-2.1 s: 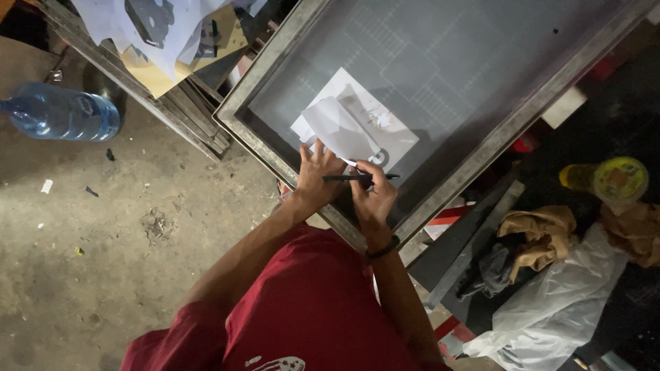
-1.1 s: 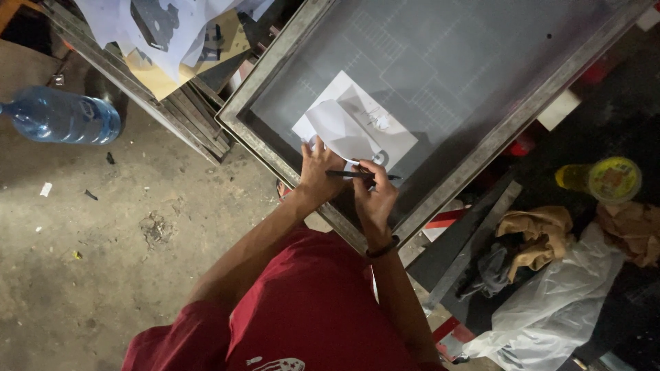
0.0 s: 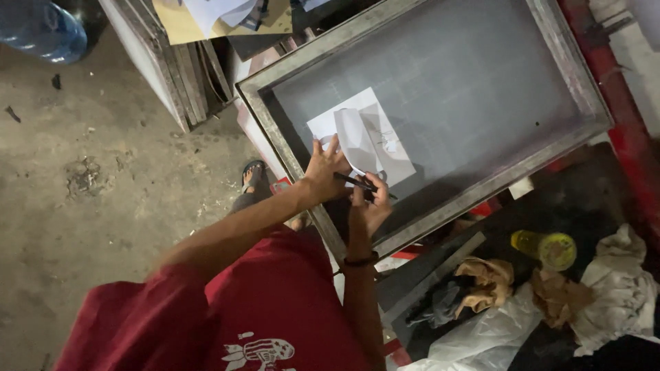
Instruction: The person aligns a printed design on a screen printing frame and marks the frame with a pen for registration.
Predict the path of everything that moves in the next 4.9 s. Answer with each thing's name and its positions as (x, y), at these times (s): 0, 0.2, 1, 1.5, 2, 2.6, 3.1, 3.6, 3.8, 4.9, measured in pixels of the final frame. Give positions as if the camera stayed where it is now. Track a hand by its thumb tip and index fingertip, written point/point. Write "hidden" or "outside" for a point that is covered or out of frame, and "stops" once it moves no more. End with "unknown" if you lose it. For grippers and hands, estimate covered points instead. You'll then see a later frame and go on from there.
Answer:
black pen: (364, 185) (365, 185) (364, 185) (364, 184) (375, 181) (386, 173) (379, 179) (373, 180) (371, 180) (397, 183)
left hand: (351, 193)/(353, 162) (353, 190)/(351, 163) (352, 192)/(352, 159) (351, 190)/(349, 162) (359, 194)/(362, 155) (358, 196)/(356, 163) (348, 189)/(347, 165) (345, 189)/(337, 169) (350, 191)/(339, 167) (351, 198)/(372, 156)
right hand: (359, 177)/(367, 174) (357, 176)/(368, 173) (357, 175)/(367, 170) (357, 175)/(367, 170) (371, 173)/(383, 171) (378, 169)/(390, 165) (368, 177)/(380, 164) (364, 176)/(374, 167) (364, 178)/(373, 167) (385, 175)/(402, 173)

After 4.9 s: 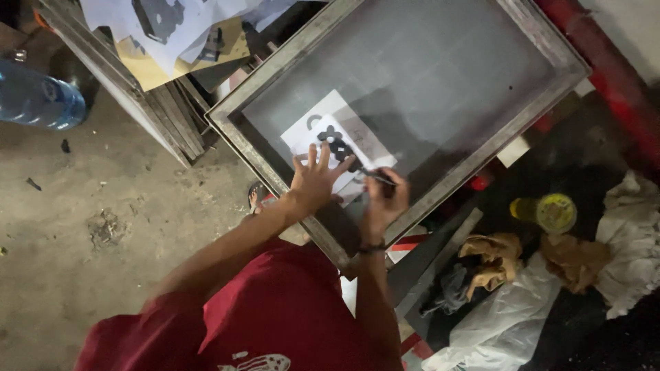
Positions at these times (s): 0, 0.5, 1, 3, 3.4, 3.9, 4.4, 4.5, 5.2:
black pen: (379, 178) (394, 273) outside outside hidden hidden hidden hidden outside
white sheet with black flower design: (338, 146) (522, 246) (400, 362) outside hidden hidden hidden hidden hidden
left hand: (341, 201)/(352, 156) (327, 223)/(329, 188) (275, 264)/(295, 243) outside outside outside outside outside outside
right hand: (366, 172)/(383, 166) (526, 294)/(536, 317) outside outside unknown

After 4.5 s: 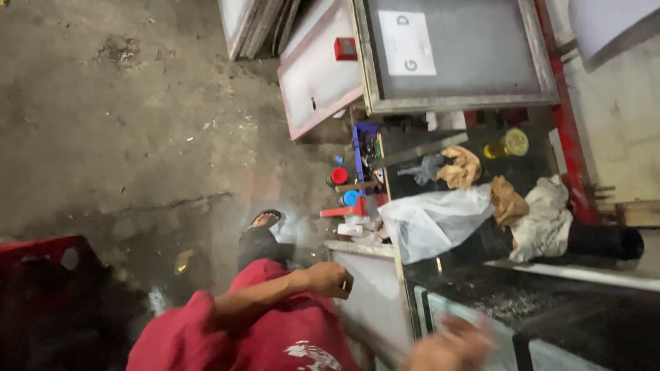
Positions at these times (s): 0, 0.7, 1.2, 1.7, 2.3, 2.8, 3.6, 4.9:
black pen: hidden (309, 145) (315, 72) (346, 34) (399, 56) (429, 65) (416, 38) hidden
screen printing frame: (456, 46) (456, 46) (456, 46) (456, 46) (456, 46) (456, 46) (456, 46) (437, 53)
white sheet with letters G and D: (407, 43) (407, 43) (407, 43) (407, 43) (407, 43) (407, 43) (407, 43) (409, 26)
left hand: (344, 293)/(344, 291) (273, 126)/(263, 130) (300, 88)/(302, 89) (318, 23)/(316, 34) (327, 24)/(323, 35) (346, 22)/(337, 25) (368, 19)/(355, 28) outside
right hand: (463, 332)/(455, 310) (300, 127)/(313, 116) (301, 58)/(306, 50) (346, 17)/(331, 22) (410, 44)/(399, 47) (428, 52)/(423, 58) (406, 24)/(405, 34) (464, 77)/(462, 82)

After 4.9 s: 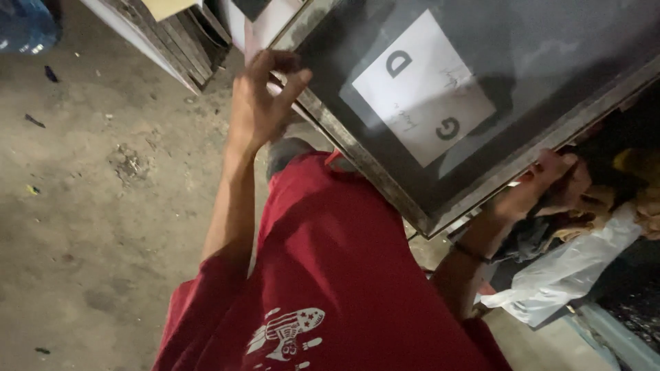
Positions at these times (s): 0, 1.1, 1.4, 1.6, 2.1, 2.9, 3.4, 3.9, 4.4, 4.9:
screen printing frame: (485, 52) (465, 58) (470, 54) (477, 41) (488, 36) (467, 63) (462, 67) stops
left hand: (310, 79)/(298, 64) outside outside outside (361, 3)/outside outside outside outside outside outside
right hand: (568, 159)/(564, 161) (537, 170)/(523, 174) (514, 158)/(532, 166) (522, 162)/(533, 174) (512, 158)/(529, 173) (509, 157)/(541, 170) (504, 159)/(527, 174) (500, 159)/(529, 171) (504, 158)/(530, 171) (505, 161)/(530, 171)

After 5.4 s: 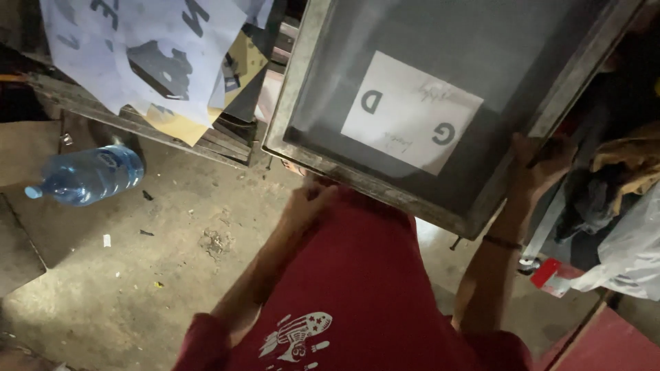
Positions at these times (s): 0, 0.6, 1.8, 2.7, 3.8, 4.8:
screen printing frame: (443, 60) (442, 55) (443, 40) (444, 43) (445, 47) (433, 56)
left hand: (330, 181)/(328, 188) (313, 159)/(324, 158) (353, 177)/(341, 164) (398, 130)/(402, 152) (397, 126)/(406, 165) (397, 122)/(405, 163)

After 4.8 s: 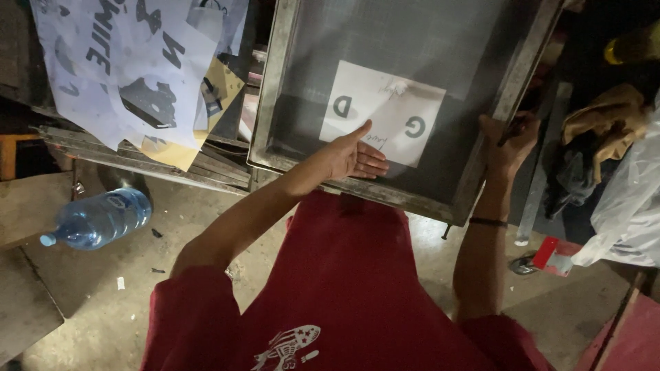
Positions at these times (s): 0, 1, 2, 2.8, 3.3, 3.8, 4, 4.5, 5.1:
black pen: (511, 131) (513, 128) (412, 108) (396, 141) (402, 140) stops
screen printing frame: (402, 60) (401, 57) (415, 38) stops
white sheet with letters G and D: (383, 113) (383, 111) (369, 106) stops
left hand: (371, 120)/(386, 158) (373, 117)/(387, 158) (354, 176)/(355, 167) (324, 169)/(331, 168) (321, 176)/(332, 169) (333, 168)/(336, 170) (332, 170)/(335, 170) (324, 173)/(331, 169) (323, 171)/(331, 171)
right hand: (483, 121)/(511, 115) (488, 116)/(512, 118) (375, 111)/(385, 113) (365, 135)/(380, 141) (370, 135)/(384, 139) stops

